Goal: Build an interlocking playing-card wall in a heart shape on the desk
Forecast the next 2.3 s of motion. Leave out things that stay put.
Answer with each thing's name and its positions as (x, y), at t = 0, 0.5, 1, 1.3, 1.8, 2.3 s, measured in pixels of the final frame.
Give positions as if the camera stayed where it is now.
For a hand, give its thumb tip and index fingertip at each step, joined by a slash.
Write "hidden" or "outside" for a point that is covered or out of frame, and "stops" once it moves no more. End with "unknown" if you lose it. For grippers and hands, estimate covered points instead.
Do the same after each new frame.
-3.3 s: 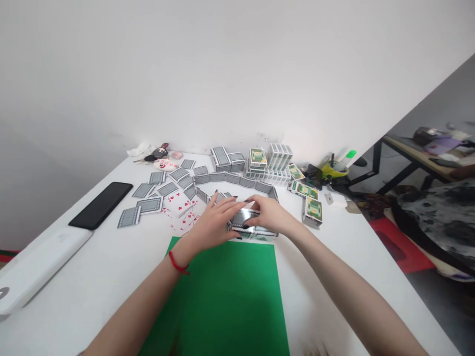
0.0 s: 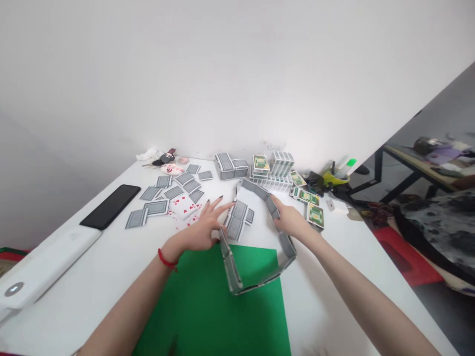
interlocked playing-card wall loop: (258, 235) (247, 244) (245, 243) stops
left hand: (217, 239)/(224, 243) (218, 198)/(221, 198) (207, 203)/(222, 205) stops
right hand: (278, 219)/(271, 199) (271, 252)/(274, 263) unknown

